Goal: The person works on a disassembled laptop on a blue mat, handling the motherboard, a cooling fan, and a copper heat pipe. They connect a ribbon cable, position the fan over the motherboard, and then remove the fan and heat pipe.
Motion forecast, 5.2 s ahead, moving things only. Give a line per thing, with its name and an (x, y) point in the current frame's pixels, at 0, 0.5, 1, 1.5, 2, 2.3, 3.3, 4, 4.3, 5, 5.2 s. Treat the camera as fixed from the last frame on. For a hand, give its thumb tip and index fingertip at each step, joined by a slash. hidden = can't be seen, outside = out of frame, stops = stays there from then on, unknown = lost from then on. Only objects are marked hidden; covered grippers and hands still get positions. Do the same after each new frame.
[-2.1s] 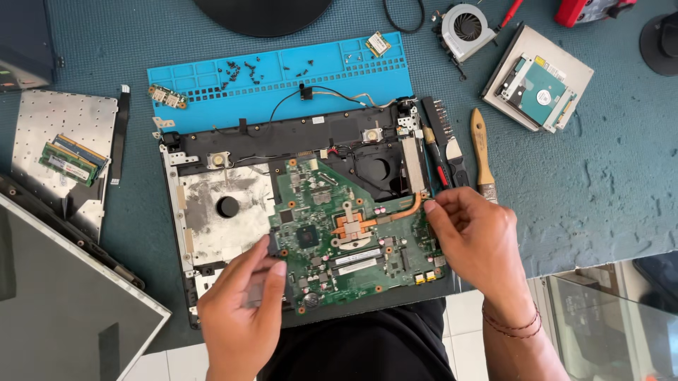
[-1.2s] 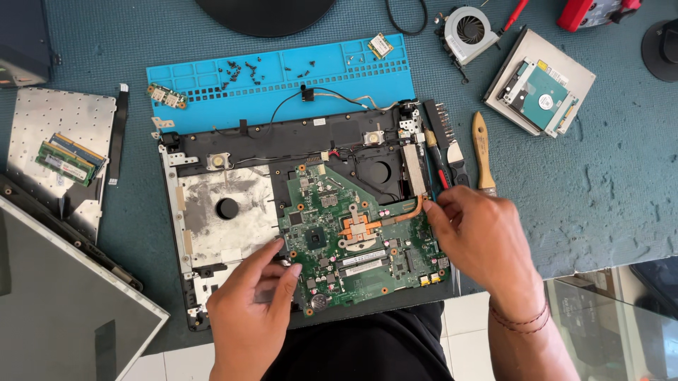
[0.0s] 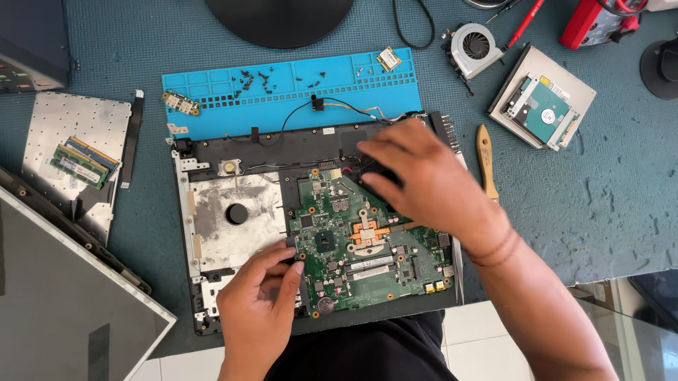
right hand: (364, 177)/(360, 145) (431, 212)/(441, 195) (432, 209)/(440, 196) (434, 212)/(440, 201) (426, 212)/(443, 196) (432, 207)/(445, 192) (423, 142)/(428, 146) (425, 141)/(421, 132) (427, 141)/(425, 134) (422, 192)/(438, 184) (427, 192)/(442, 191)

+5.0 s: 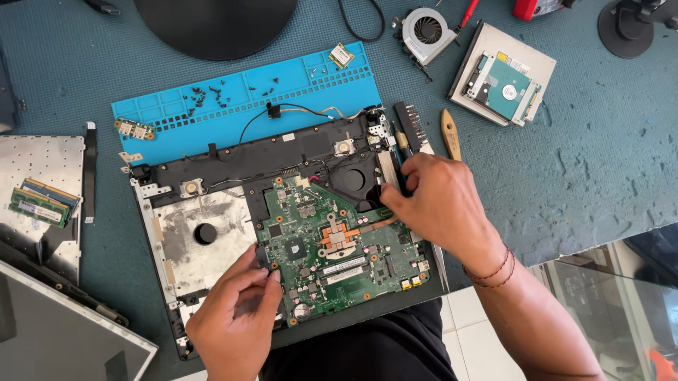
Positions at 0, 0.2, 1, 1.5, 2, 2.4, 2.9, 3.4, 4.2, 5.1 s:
left hand: (273, 276)/(263, 272) (273, 276)/(263, 273) (364, 162)/(367, 154) (368, 155)/(380, 143) (363, 134)/(374, 131) (365, 133)/(369, 140) (362, 130)/(361, 137) (362, 129)/(354, 146) (368, 141)/(369, 150) (372, 148)/(370, 147)
right hand: (390, 188)/(406, 177) (395, 188)/(411, 184) (383, 190)/(404, 174) (382, 185)/(401, 175) (394, 147)/(388, 132) (396, 144)/(390, 134) (394, 145)/(387, 135) (395, 141)/(384, 137) (399, 144)/(390, 138) (383, 192)/(405, 187)

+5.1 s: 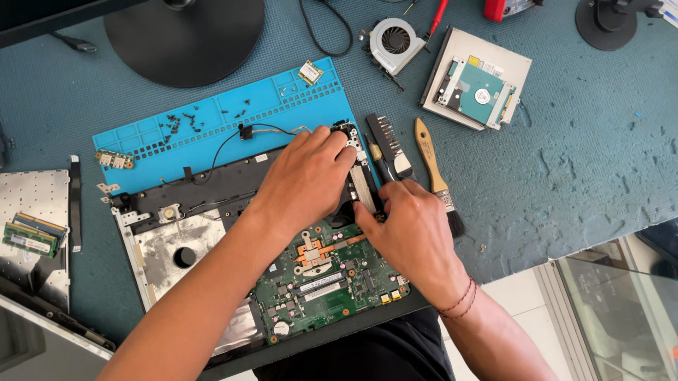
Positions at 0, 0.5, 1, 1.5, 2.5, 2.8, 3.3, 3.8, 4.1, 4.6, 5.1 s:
left hand: (343, 163)/(343, 161) (344, 162)/(343, 160) (339, 157)/(337, 167) (325, 166)/(333, 173) (327, 162)/(332, 177) (328, 161)/(338, 171) (330, 160)/(337, 171) (324, 160)/(333, 171) stops
right hand: (359, 205)/(382, 198) (357, 202)/(383, 196) (358, 221)/(376, 196) (368, 323)/(321, 251) (356, 321)/(323, 251) (350, 327)/(323, 250) (346, 326)/(323, 249) (340, 330)/(323, 254) (338, 320)/(320, 248) (340, 318)/(320, 256) (341, 318)/(318, 259)

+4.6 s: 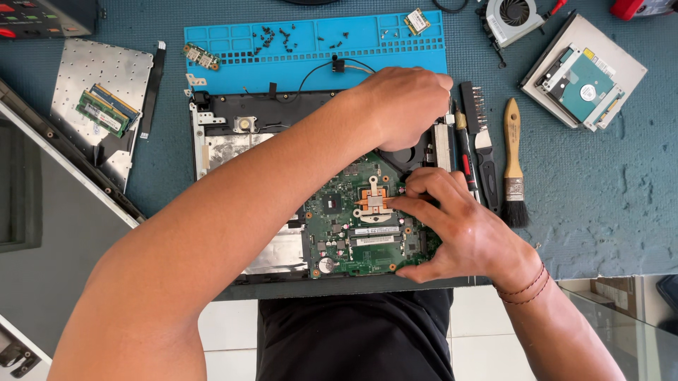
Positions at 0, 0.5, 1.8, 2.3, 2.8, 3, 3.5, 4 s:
left hand: (404, 114)/(411, 128) (405, 113)/(409, 128) (431, 134)/(429, 123) (409, 117)/(425, 116) (337, 149)/(339, 132) (307, 218)/(289, 173) (322, 279)/(304, 215) (311, 277)/(300, 210)
right hand: (392, 267)/(392, 200) (391, 268)/(387, 204) (435, 174)/(456, 157) (449, 145)/(471, 117) (463, 111)/(456, 96) (465, 109)/(465, 93) (415, 202)/(429, 153) (417, 200)/(421, 169)

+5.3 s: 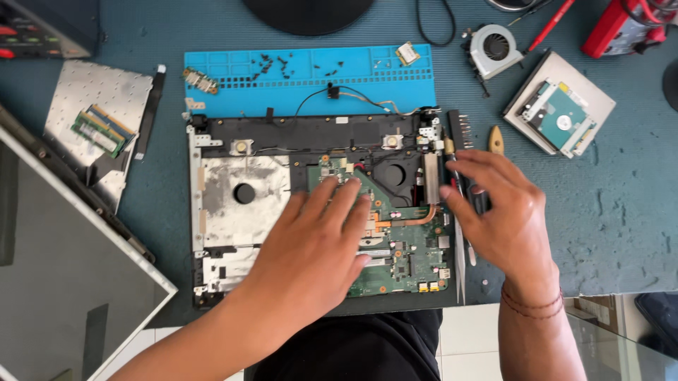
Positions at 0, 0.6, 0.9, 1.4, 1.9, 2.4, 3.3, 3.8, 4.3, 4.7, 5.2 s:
silver cooling fan: (494, 50) (494, 50) (494, 50) (494, 50) (494, 50) (494, 50) (494, 50) (494, 50) (494, 50) (480, 48) (452, 166)
left hand: (364, 257)/(365, 199) (411, 178)/(421, 149) (371, 160)/(379, 137) (362, 177)/(362, 165) (345, 153)/(356, 147) (323, 152)/(325, 153) (305, 287)/(299, 288) (350, 279)/(345, 274) (439, 216)/(446, 177) (445, 201)/(448, 173) (383, 208)/(369, 164)
right hand: (446, 185)/(450, 167) (462, 156)/(458, 143) (449, 162)/(451, 145) (439, 152)/(434, 137) (422, 144)/(416, 137) (453, 126)/(455, 116) (360, 261)/(365, 259) (385, 263)/(387, 253) (472, 88)/(501, 44) (457, 68)/(504, 29) (434, 204)/(473, 123)

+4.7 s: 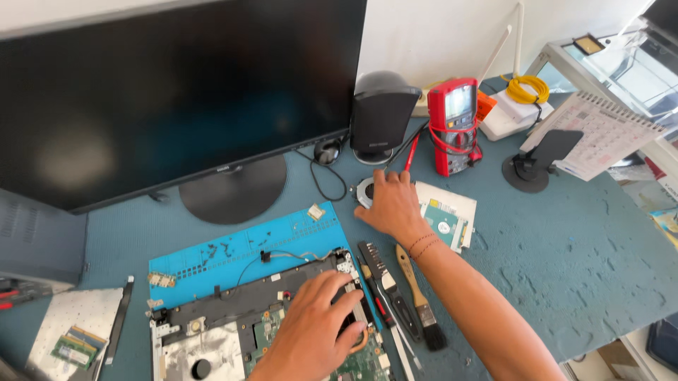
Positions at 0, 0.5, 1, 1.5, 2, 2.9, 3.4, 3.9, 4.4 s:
silver cooling fan: (368, 193) (349, 297) (295, 337) (296, 329) (306, 314) (319, 314) (322, 317) (313, 315) (324, 308)
left hand: (363, 323)/(361, 297) (301, 349)/(295, 310) (279, 349)/(278, 324) (280, 341)/(278, 318) (293, 326)/(289, 297) (308, 321)/(302, 299) (310, 314)/(300, 306) (299, 309)/(289, 306) (311, 303)/(303, 271)
right hand: (357, 209)/(380, 176) (348, 330)/(350, 264) (324, 373)/(317, 286) (324, 363)/(311, 294) (346, 302)/(348, 273) (347, 300)/(354, 277) (347, 299)/(355, 281) stops

